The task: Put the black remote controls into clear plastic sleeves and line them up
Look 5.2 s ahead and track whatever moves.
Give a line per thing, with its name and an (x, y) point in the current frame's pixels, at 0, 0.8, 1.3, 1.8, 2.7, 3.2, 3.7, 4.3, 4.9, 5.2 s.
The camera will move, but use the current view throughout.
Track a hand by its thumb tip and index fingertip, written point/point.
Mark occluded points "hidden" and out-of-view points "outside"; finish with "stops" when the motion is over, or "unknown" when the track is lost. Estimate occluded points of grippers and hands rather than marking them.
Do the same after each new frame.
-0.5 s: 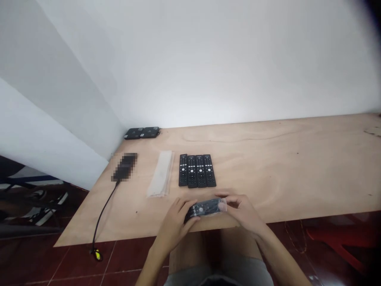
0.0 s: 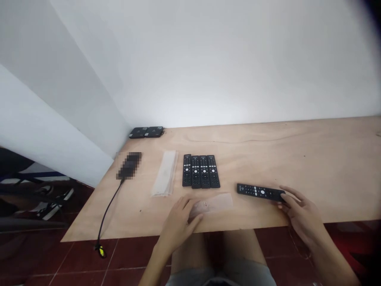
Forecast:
black remote control: (262, 192) (224, 172) (223, 172) (223, 172) (223, 172) (223, 172) (223, 172) (223, 172) (221, 167) (221, 167)
clear plastic sleeve with label: (211, 204) (212, 208) (207, 210) (205, 210) (211, 210) (202, 204) (162, 171) (165, 170) (162, 172) (162, 172)
left hand: (200, 215)/(201, 203) (198, 212)/(201, 202) (192, 211)/(190, 209) (184, 203)/(181, 208) (197, 203)/(191, 191) (196, 199)/(192, 192) (163, 165)/(160, 163) (178, 169)/(179, 162) (194, 185)/(196, 179) (196, 183)/(198, 179)
right hand: (281, 194)/(280, 187) (227, 184)/(225, 185) (230, 207)/(228, 206) (234, 203)/(234, 204) (218, 205)/(217, 213) (218, 202)/(215, 208) (221, 200)/(217, 208) (219, 200)/(215, 205) (227, 183)/(219, 181) (221, 188)/(217, 180)

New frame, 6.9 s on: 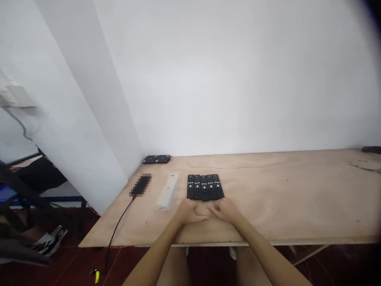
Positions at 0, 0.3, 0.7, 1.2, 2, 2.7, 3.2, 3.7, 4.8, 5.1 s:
black remote control: (190, 187) (190, 187) (190, 187) (190, 187) (191, 194) (204, 219) (212, 217) (213, 217) (213, 218) (213, 214)
left hand: (207, 218)/(194, 215) (207, 219)/(194, 216) (207, 219)/(194, 217) (207, 220)/(194, 217) (191, 209)/(195, 206) (202, 220)/(201, 222) (206, 216)/(205, 211) (206, 214)/(208, 211) (208, 216)/(208, 212) (207, 217)/(207, 208)
right hand: (209, 207)/(217, 213) (208, 208)/(216, 213) (208, 208)/(216, 214) (208, 207)/(216, 214) (207, 218)/(212, 222) (221, 216)/(213, 211) (220, 224)/(215, 208) (222, 222)/(217, 209) (221, 226)/(217, 210) (221, 220)/(216, 206)

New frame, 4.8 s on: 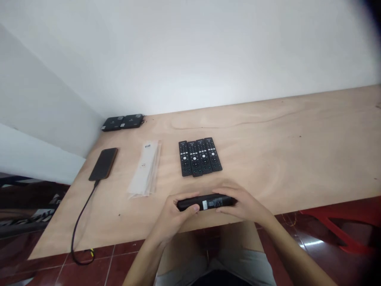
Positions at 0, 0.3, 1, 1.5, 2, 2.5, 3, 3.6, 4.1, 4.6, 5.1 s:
black remote control: (206, 203) (206, 197) (205, 195) (204, 198) (205, 199) (211, 196) (216, 193) (231, 201) (240, 196) (236, 200) (231, 199)
clear plastic sleeve with label: (143, 168) (143, 168) (143, 168) (143, 168) (143, 168) (145, 167) (165, 184) (176, 190) (178, 189) (180, 194) (183, 184)
black battery cover: (187, 204) (190, 199) (174, 199) (186, 200) (189, 202) (194, 199) hidden hidden hidden hidden hidden
left hand: (199, 205)/(199, 194) (198, 201)/(198, 189) (173, 208)/(173, 191) (190, 206)/(189, 194) (196, 206)/(199, 194) (135, 190)/(140, 189) (176, 200)/(175, 199) (200, 203)/(202, 199) (205, 196)/(202, 197) (206, 201)/(209, 202) (202, 206)/(210, 201)
right hand: (217, 211)/(211, 192) (217, 204)/(211, 187) (215, 202)/(210, 187) (214, 206)/(209, 189) (215, 209)/(208, 191) (219, 195)/(213, 187) (224, 199)/(219, 185) (237, 208)/(232, 192) (247, 203)/(242, 189) (242, 206)/(237, 193) (239, 203)/(234, 190)

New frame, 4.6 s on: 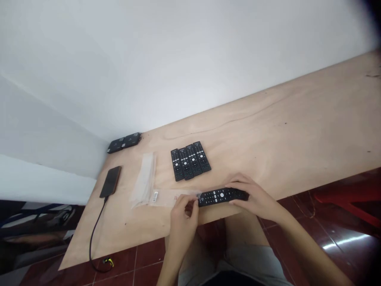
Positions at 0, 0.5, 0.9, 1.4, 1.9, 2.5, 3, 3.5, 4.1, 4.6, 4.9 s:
black remote control: (223, 196) (220, 196) (217, 194) (209, 197) (207, 195) (209, 197) (208, 198) (200, 203) (181, 210) (179, 210) (172, 213)
clear plastic sleeve with label: (175, 198) (178, 189) (177, 190) (172, 197) (168, 199) (169, 201) (169, 200) (177, 211) (185, 209) (187, 206) (178, 215)
left hand: (196, 201)/(199, 201) (194, 206)/(200, 200) (196, 208)/(200, 200) (196, 208)/(198, 194) (188, 208)/(192, 191) (194, 207)/(197, 194) (192, 213)/(197, 190) (207, 211)/(208, 189) (206, 206)/(209, 188) (191, 213)/(190, 204) (177, 221)/(186, 212)
right hand: (229, 201)/(223, 189) (228, 199)/(221, 187) (227, 198)/(220, 186) (220, 200)/(213, 188) (220, 199)/(214, 187) (221, 201)/(214, 187) (219, 202)/(212, 189) (212, 208)/(203, 190) (211, 197)/(205, 185) (218, 187)/(218, 183) (210, 196)/(204, 193)

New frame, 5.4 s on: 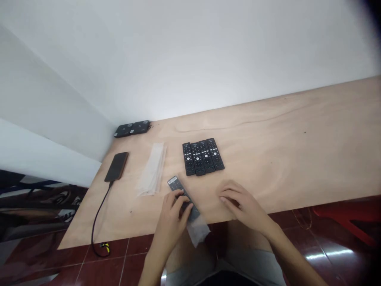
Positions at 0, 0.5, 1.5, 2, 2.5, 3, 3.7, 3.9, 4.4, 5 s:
black remote control: (183, 199) (176, 159) stops
black remote control: (189, 160) (189, 160) (205, 196) (206, 201) (208, 201) (209, 200) (207, 204) (208, 202) (214, 197) (216, 194)
clear plastic sleeve with label: (188, 209) (174, 165) stops
left hand: (188, 203)/(189, 202) (176, 169)/(181, 161) (205, 208)/(212, 196) (192, 204)/(195, 197) (197, 201)/(197, 198) (198, 208)/(200, 194) (199, 212)/(202, 196) (200, 210)/(204, 195) (158, 197)/(166, 186) (161, 197)/(162, 197)
right hand: (223, 198)/(217, 200) (224, 197)/(219, 200) (218, 211)/(213, 200) (228, 196)/(218, 187) (221, 204)/(215, 188) (222, 203)/(215, 189) (220, 207)/(214, 192) (221, 207)/(215, 192) (223, 201)/(218, 191) (223, 203)/(219, 185)

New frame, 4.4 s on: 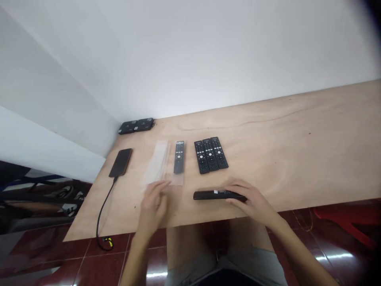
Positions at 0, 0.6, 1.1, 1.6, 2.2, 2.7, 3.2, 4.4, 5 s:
black remote control: (219, 195) (220, 192) (241, 200) (236, 200) (227, 199) (221, 199) (195, 203) (201, 189) (190, 154)
clear plastic sleeve: (157, 165) (163, 170) (186, 181) (183, 188) (188, 199) (184, 201) (198, 202) (204, 200) (190, 160)
left hand: (163, 193)/(171, 183) (166, 193)/(166, 193) (206, 200)/(209, 199) (208, 209)/(214, 201) (217, 208)/(220, 191) (202, 208)/(206, 190) (220, 205)/(226, 191) (204, 191)/(206, 188) (194, 159)/(195, 153)
right hand: (228, 199)/(222, 189) (227, 201)/(223, 183) (250, 207)/(243, 192) (246, 206)/(237, 192) (237, 207)/(229, 195) (245, 193)/(238, 180) (226, 195)/(220, 182) (240, 201)/(239, 207) (241, 186)/(243, 195)

